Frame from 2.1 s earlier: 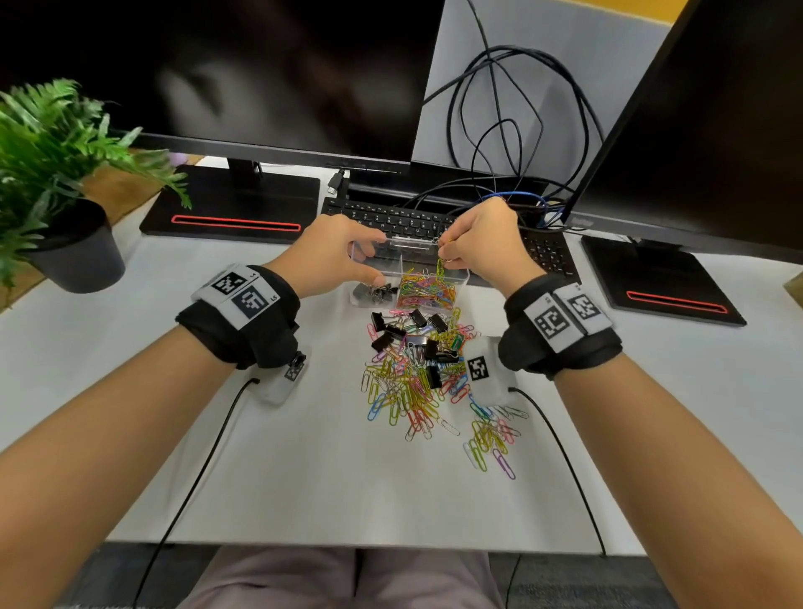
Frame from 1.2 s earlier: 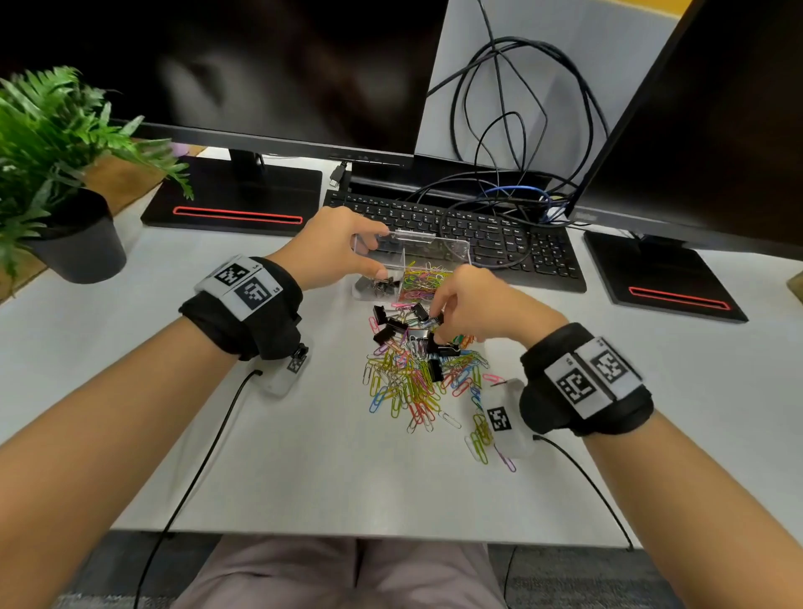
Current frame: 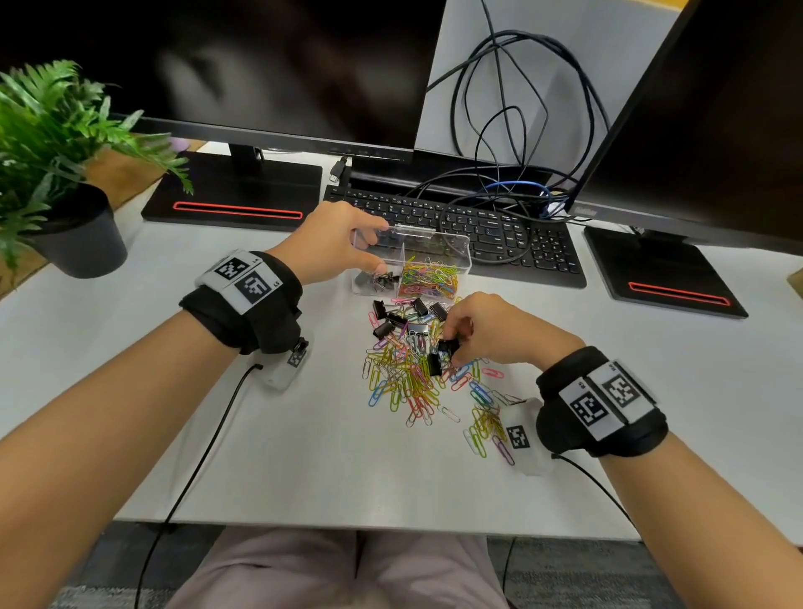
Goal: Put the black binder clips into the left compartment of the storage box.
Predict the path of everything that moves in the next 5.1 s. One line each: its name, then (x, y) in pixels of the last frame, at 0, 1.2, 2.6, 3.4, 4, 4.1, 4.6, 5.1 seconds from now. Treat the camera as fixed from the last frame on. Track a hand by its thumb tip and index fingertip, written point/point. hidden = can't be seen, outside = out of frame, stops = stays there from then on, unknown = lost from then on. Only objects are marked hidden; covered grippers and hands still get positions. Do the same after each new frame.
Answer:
black binder clip: (448, 347) (397, 237) hidden hidden hidden hidden hidden hidden
black binder clip: (438, 311) (438, 311) (433, 322) (413, 234) hidden hidden hidden hidden
right hand: (452, 364)/(447, 341) (394, 257)/(401, 244) (441, 329)/(438, 320) (409, 241)/(430, 259) (473, 317)/(459, 309) (479, 316)/(465, 292) (460, 373)/(446, 318) (454, 355)/(447, 340)

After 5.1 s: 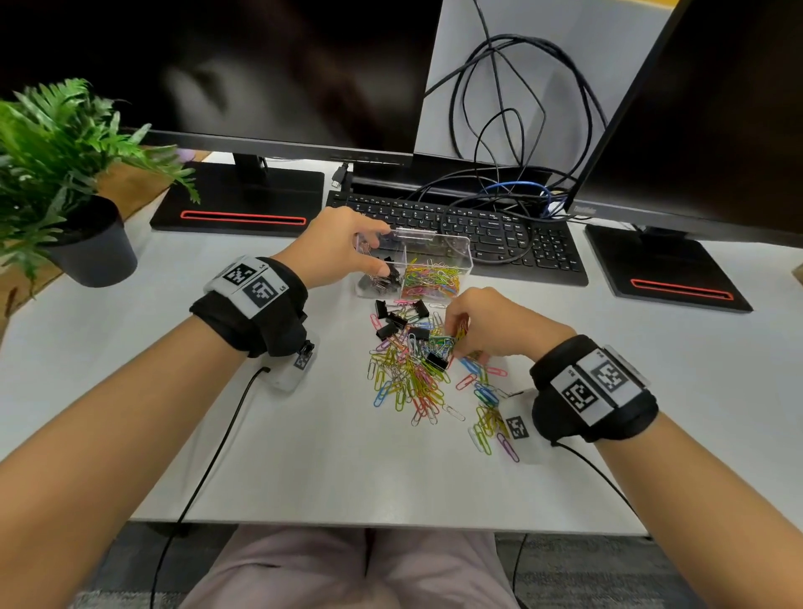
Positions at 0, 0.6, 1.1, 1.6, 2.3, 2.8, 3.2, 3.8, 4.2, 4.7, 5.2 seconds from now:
black binder clip: (437, 360) (437, 360) (437, 360) (437, 360) (438, 350) (407, 239) (388, 243) hidden hidden hidden hidden
black binder clip: (420, 333) (420, 333) (420, 333) (420, 333) (420, 333) (420, 333) (420, 333) (415, 329) (417, 328) (416, 331) (422, 297)
yellow paper clip: (459, 334) (471, 299) (438, 246) hidden hidden hidden hidden hidden hidden hidden hidden
right hand: (458, 355)/(451, 340) (472, 290)/(468, 287) (444, 242)/(441, 240) (440, 342)/(438, 316) (437, 348)/(435, 343) (413, 244)/(407, 235) (400, 252)/(399, 243) (412, 343)/(413, 331) (422, 336)/(409, 329) (420, 340)/(421, 332) (438, 302)/(432, 301)

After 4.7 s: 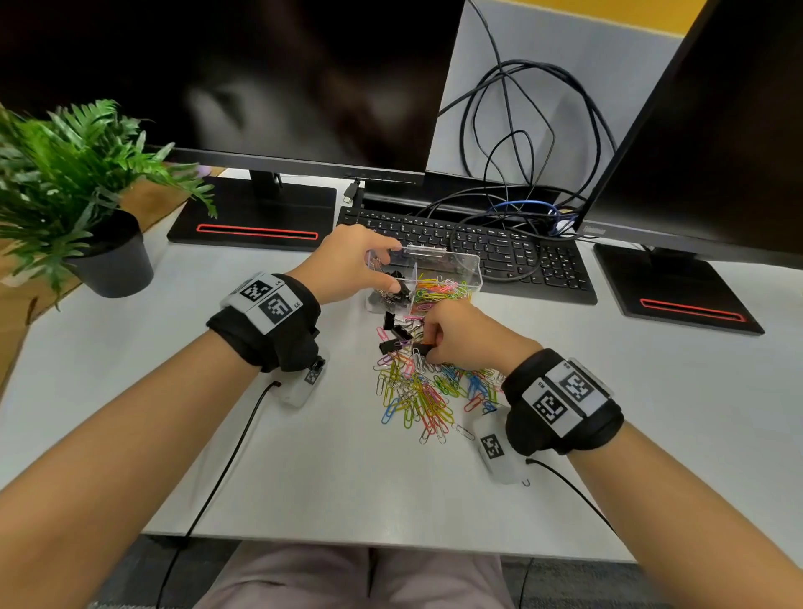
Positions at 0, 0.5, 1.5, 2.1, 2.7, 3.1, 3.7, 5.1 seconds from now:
black binder clip: (425, 348) (432, 314) (412, 262) hidden hidden hidden hidden hidden
bunch of colored paper clips: hidden hidden hidden hidden hidden (469, 380) (459, 362) (429, 279)
right hand: (428, 356)/(430, 349) (448, 319)/(442, 318) (419, 258)/(416, 254) (539, 439)/(545, 419) (511, 474)/(525, 441) (470, 389)/(492, 358) (465, 367)/(463, 357) (476, 273)/(438, 269)

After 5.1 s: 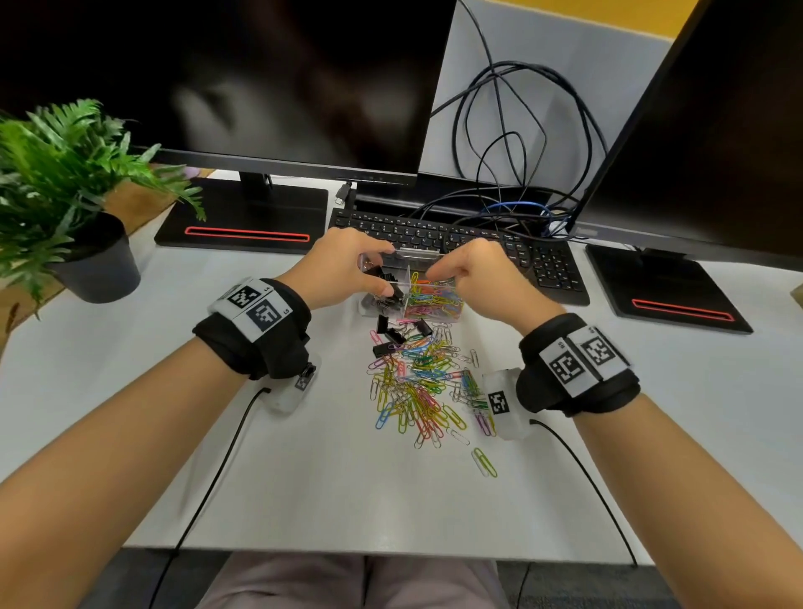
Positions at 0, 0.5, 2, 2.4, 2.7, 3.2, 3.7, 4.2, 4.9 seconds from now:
bunch of blue and green paper clips: hidden hidden (441, 328) (449, 257) (436, 265) hidden hidden hidden hidden
bunch of yellow-green paper clips: hidden hidden hidden hidden hidden hidden hidden (482, 459) (439, 389)
right hand: (469, 275)/(431, 272) (476, 293)/(455, 300) (444, 338)/(441, 331) (460, 263)/(462, 249) (435, 269)/(435, 257) (466, 270)/(464, 271) (455, 368)/(448, 360) (482, 463)/(494, 386) (441, 401)/(443, 356)

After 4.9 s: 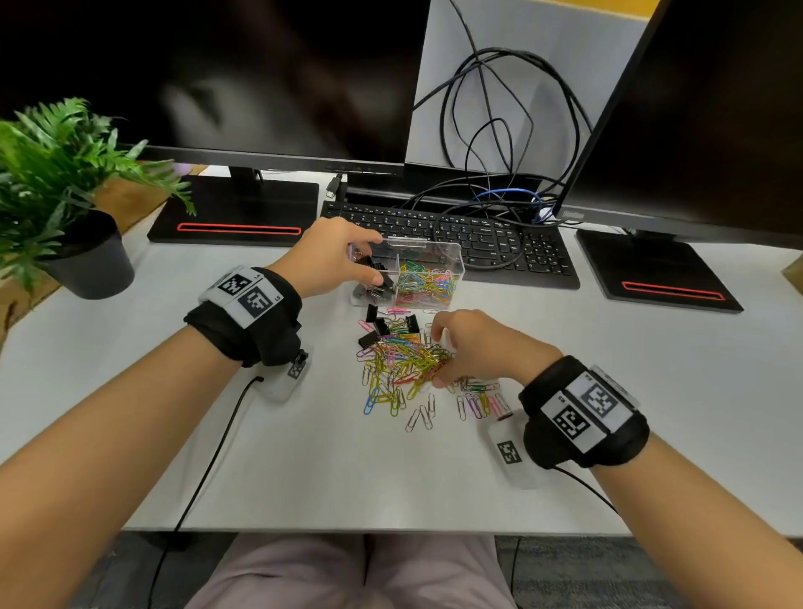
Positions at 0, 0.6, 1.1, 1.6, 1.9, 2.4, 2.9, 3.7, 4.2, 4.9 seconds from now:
black binder clip: (412, 323) (412, 323) (412, 323) (412, 323) (412, 323) (413, 323) (421, 313) (383, 244) hidden hidden
black binder clip: (371, 313) (371, 313) (371, 313) (371, 313) (371, 313) (371, 313) (371, 313) (371, 313) (371, 316) (404, 325)
bunch of yellow-green paper clips: (430, 373) (440, 346) (438, 253) (433, 254) hidden hidden hidden hidden hidden hidden
left hand: (383, 278)/(380, 236) (383, 278)/(380, 235) (383, 279)/(382, 234) (383, 278)/(380, 235) (383, 279)/(381, 235) (382, 278)/(381, 234) (382, 278)/(381, 236) (383, 278)/(384, 235) (382, 277)/(382, 230) (362, 288)/(364, 260)
right hand: (432, 385)/(434, 342) (449, 348)/(445, 343) (448, 265)/(449, 256) (437, 245)/(430, 241) (420, 278)/(405, 279) (427, 325)/(420, 327) (417, 331)/(416, 331) (394, 247)/(384, 237) (380, 318)/(366, 318) (417, 315)/(396, 313)

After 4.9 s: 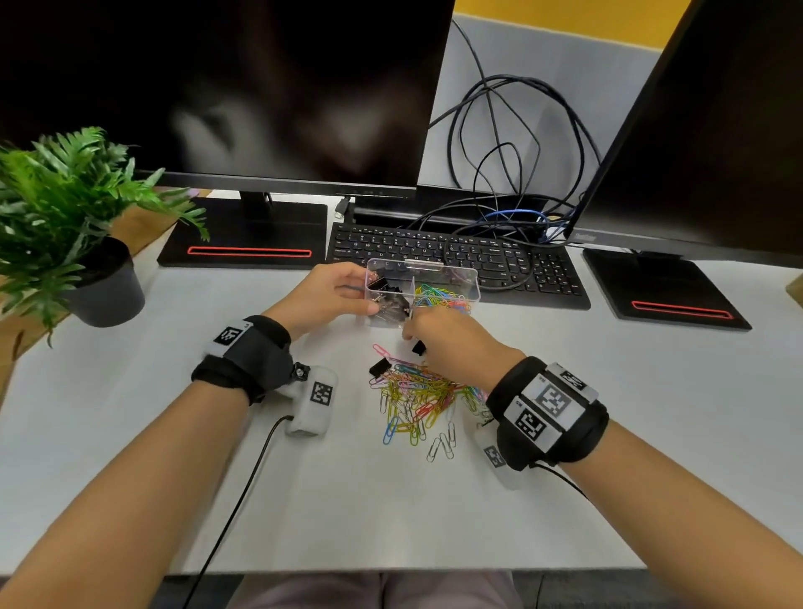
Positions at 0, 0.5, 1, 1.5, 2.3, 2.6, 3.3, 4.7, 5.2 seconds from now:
black binder clip: (419, 348) (444, 328) (447, 339) (445, 342) (426, 286) (388, 270) hidden hidden hidden
black binder clip: (411, 357) (411, 357) (411, 357) (453, 350) (419, 352) (419, 352) hidden (423, 349) (410, 280)
black binder clip: (379, 368) (379, 368) (379, 368) (379, 368) (379, 368) (379, 368) (379, 365) (406, 373) (406, 373)
right hand: (433, 339)/(411, 336) (443, 334)/(435, 340) (448, 345)/(430, 344) (451, 358)/(445, 359) (431, 292)/(428, 295) (397, 264)/(384, 259) (383, 369)/(373, 365) (428, 355)/(413, 349) (403, 287)/(398, 276)

